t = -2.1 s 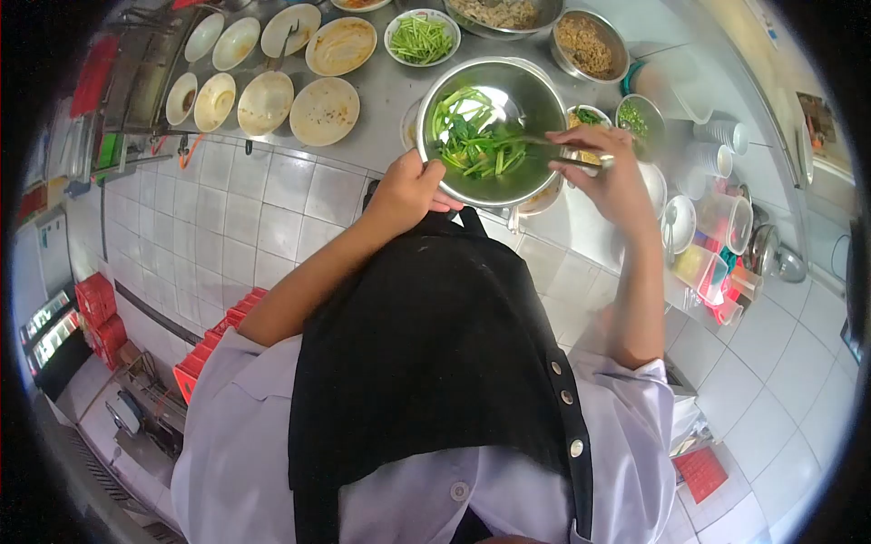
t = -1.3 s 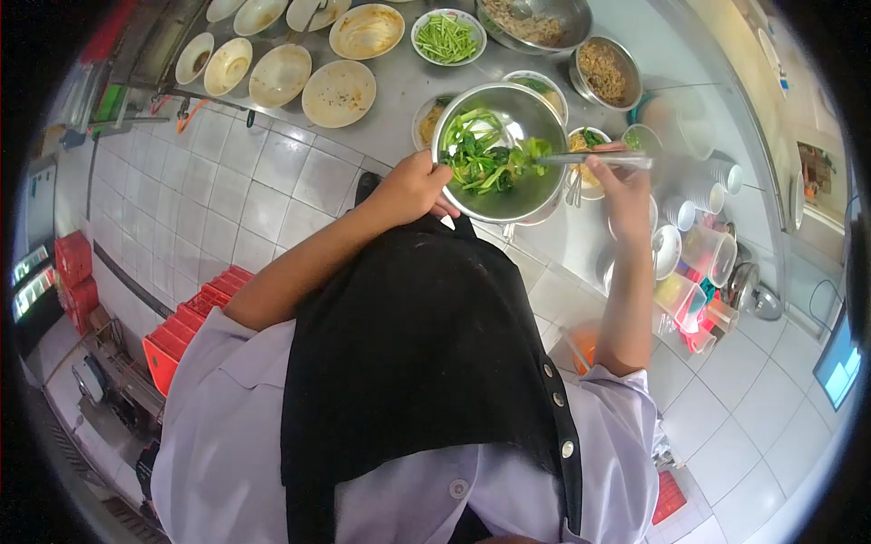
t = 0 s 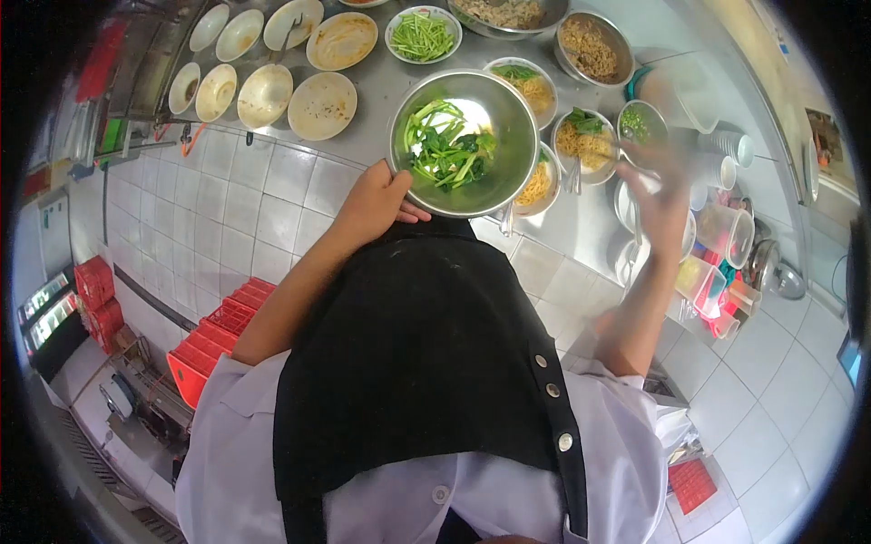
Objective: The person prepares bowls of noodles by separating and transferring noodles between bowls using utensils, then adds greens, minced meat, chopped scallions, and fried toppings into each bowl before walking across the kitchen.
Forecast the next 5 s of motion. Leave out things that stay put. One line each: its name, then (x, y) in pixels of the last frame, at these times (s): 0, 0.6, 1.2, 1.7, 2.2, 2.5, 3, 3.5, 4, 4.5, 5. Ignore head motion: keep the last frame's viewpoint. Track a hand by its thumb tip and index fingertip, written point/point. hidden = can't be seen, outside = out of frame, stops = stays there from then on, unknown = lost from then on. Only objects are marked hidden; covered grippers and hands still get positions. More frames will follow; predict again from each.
steel mixing bowl of leafy greens: (464, 143) (481, 148) (486, 158) (465, 148) (458, 141) (458, 141) (465, 143) (480, 145) (481, 143) (473, 141) (473, 147)
metal tongs: (623, 160) (554, 187) (570, 163) (624, 133) (620, 131) (622, 132) (604, 178) (513, 165) (492, 171) (510, 183) (500, 174)
left hand: (406, 171)/(412, 170) (425, 172)/(432, 172) (433, 178)/(435, 183) (413, 172)/(421, 177) (407, 166)/(414, 173) (406, 167)/(414, 171) (408, 171)/(415, 173) (424, 167)/(426, 174) (426, 166)/(431, 172) (420, 167)/(425, 175) (421, 172)/(424, 178)
right hand: (613, 165)/(624, 149) (531, 194)/(544, 171) (564, 168)/(575, 157) (625, 138)/(634, 130) (611, 131)/(621, 125) (616, 137)/(625, 131) (591, 174)/(606, 154) (498, 177)/(512, 158) (478, 178)/(497, 167) (498, 184)/(508, 170) (491, 181)/(502, 164)

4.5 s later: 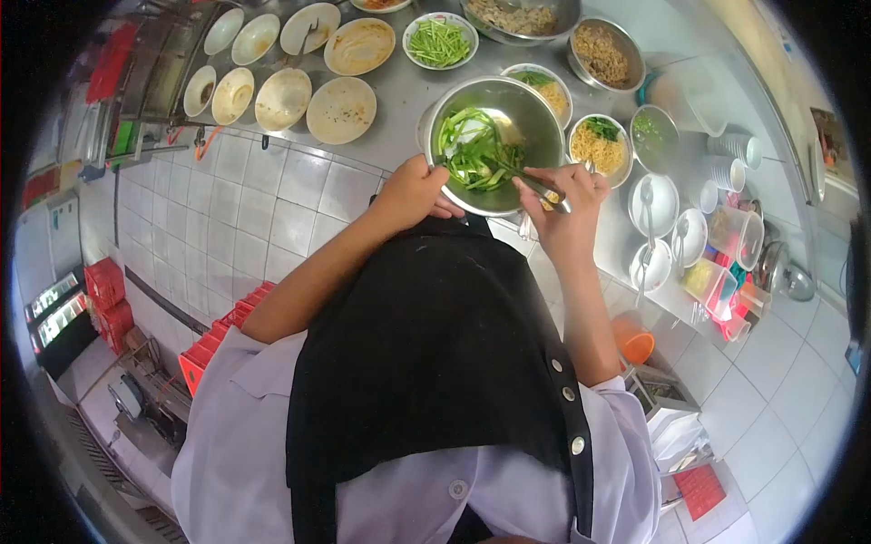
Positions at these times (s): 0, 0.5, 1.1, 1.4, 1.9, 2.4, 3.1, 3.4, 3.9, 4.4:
steel mixing bowl of leafy greens: (495, 146) (495, 151) (493, 154) (496, 157) (494, 150) (496, 150) (486, 149) (457, 137) (393, 87) (403, 72)
metal tongs: (533, 186) (523, 177) (547, 157) (531, 149) (528, 168) (558, 156) (610, 147) (635, 135) (646, 132) (461, 83)
left hand: (444, 171)/(448, 178) (445, 175)/(447, 182) (445, 177)/(448, 182) (447, 178)/(451, 183) (446, 175)/(450, 183) (448, 174)/(450, 181) (437, 172)/(444, 178) (411, 166)/(419, 174) (352, 128)/(363, 134) (348, 105)/(363, 109)
right hand: (522, 188)/(532, 174) (515, 185)/(525, 168) (533, 160)/(550, 144) (521, 158)/(533, 143) (516, 180)/(530, 161) (531, 158)/(547, 150) (604, 147)/(616, 144) (625, 138)/(633, 128) (632, 132)/(645, 124) (458, 99)/(465, 66)

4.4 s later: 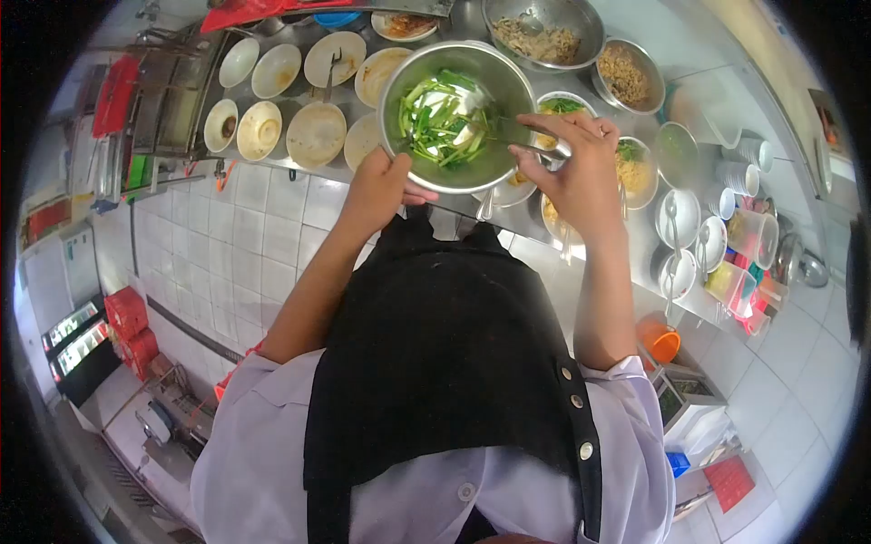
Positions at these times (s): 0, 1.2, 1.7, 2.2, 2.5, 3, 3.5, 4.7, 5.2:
steel mixing bowl of leafy greens: (457, 117) (427, 110) (429, 107) (435, 134) (425, 128) (368, 93) (361, 90) (369, 90) (374, 90)
metal tongs: (528, 139) (466, 138) (482, 140) (482, 140) (527, 127) (545, 140) (504, 148) (525, 159) (506, 157)
left hand: (406, 152)/(418, 154) (368, 125)/(384, 130) (368, 125)/(384, 129) (380, 145)/(391, 152) (378, 141)/(385, 155) (327, 119)/(336, 126) (319, 121)/(331, 131) (326, 118)/(339, 125) (329, 117)/(343, 123)
right hand: (525, 155)/(531, 122) (435, 143)/(428, 114) (439, 146)/(433, 115) (452, 142)/(453, 123) (496, 120)/(501, 109) (525, 140)/(531, 127) (493, 155)/(496, 133) (504, 161)/(517, 150) (496, 164)/(485, 137)

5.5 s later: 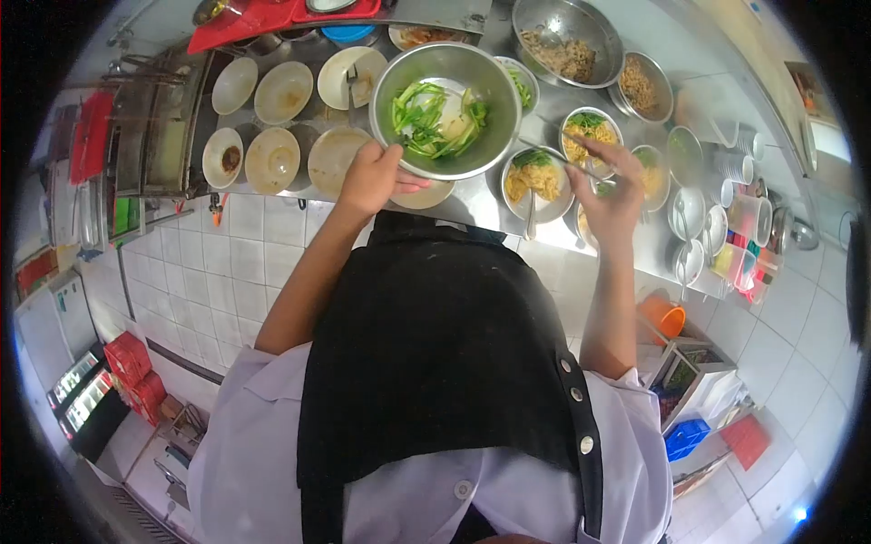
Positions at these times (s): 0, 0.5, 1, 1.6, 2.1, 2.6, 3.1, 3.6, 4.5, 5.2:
steel mixing bowl of leafy greens: (445, 112) outside outside stops
metal tongs: (561, 158) outside outside hidden hidden hidden hidden hidden hidden hidden
metal serving spoon: hidden hidden hidden hidden hidden hidden hidden hidden (641, 97) (660, 107)
left hand: (400, 138)/(411, 145) (429, 7)/(439, 20) (431, 223)/(424, 218) (444, 228)/(427, 221) (514, 254)/(494, 253) (653, 143)/(636, 136) (643, 118)/(615, 107) (647, 109)/(635, 106) (644, 113)/(637, 107) (555, 189)/(566, 185)
right hand: (564, 166)/(576, 139) (545, 161)/(562, 140) (650, 155)/(649, 156) (652, 82)/(649, 87) (652, 99)/(651, 102) (651, 111)/(651, 110) (648, 115)/(647, 114) (650, 109)/(648, 107) (641, 102)/(637, 101) (667, 111)/(656, 108)

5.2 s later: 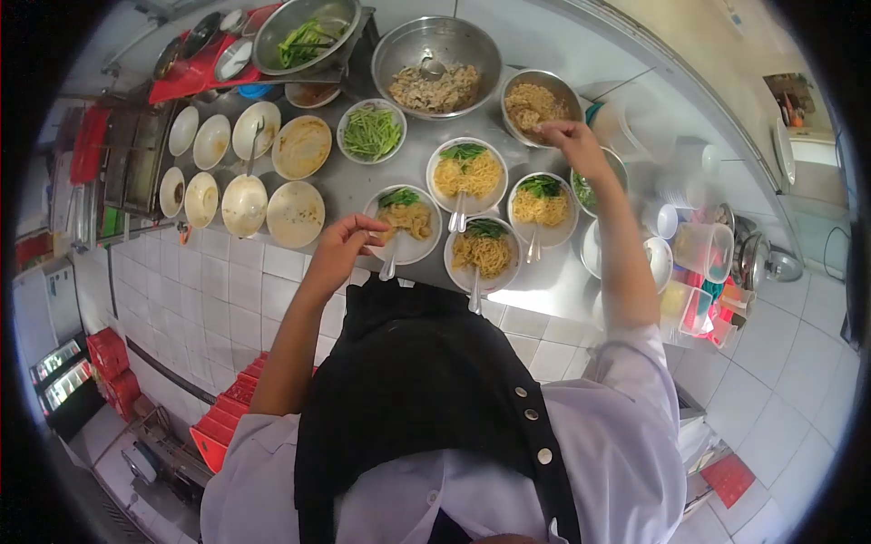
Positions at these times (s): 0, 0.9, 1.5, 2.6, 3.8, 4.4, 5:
metal serving spoon: (539, 126) (547, 108) (530, 104) (508, 147) (527, 133) (407, 212) (548, 103)
left hand: (366, 233)/(380, 228) (385, 263)/(397, 260) (532, 144)/(527, 132) (440, 166)/(446, 156) (392, 185)/(404, 172) (332, 267)/(341, 261) (460, 192)/(469, 180)
right hand: (545, 130)/(536, 129) (557, 119)/(556, 121) (538, 112)/(540, 114) (524, 168)/(514, 152) (539, 145)/(524, 136) (419, 248)/(409, 221) (555, 124)/(552, 120)

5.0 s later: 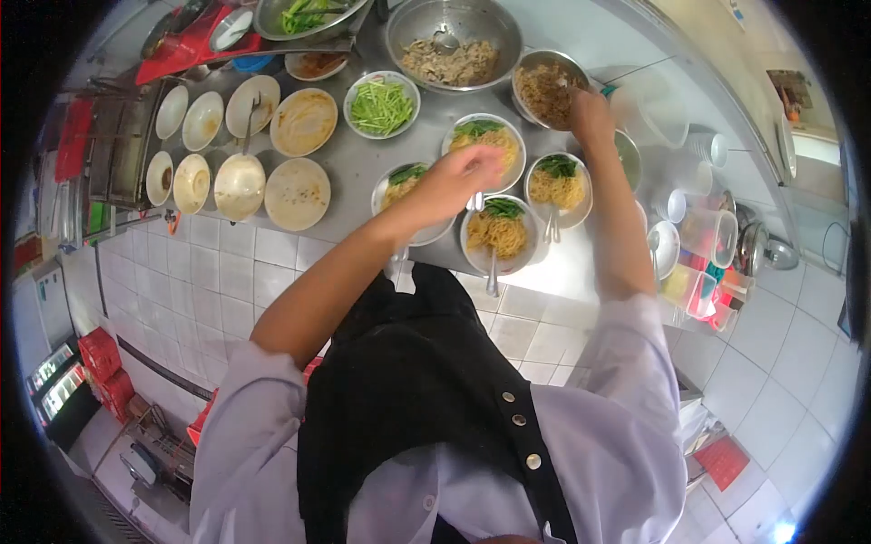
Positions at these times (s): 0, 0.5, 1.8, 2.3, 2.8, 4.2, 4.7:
metal serving spoon: (568, 83) (541, 106) (576, 105) (564, 160) (521, 235) (564, 101) (559, 168)
left hand: (489, 167)/(495, 156) (540, 119)/(539, 116) (424, 189)/(431, 167) (414, 202)/(425, 178) (432, 215)/(442, 198) (535, 129)/(519, 111) (402, 182)/(405, 162)
right hand: (575, 104)/(571, 100) (557, 114)/(556, 113) (588, 111)/(581, 105) (575, 178)/(565, 174) (524, 273)/(524, 248) (577, 104)/(568, 99) (577, 191)/(565, 185)

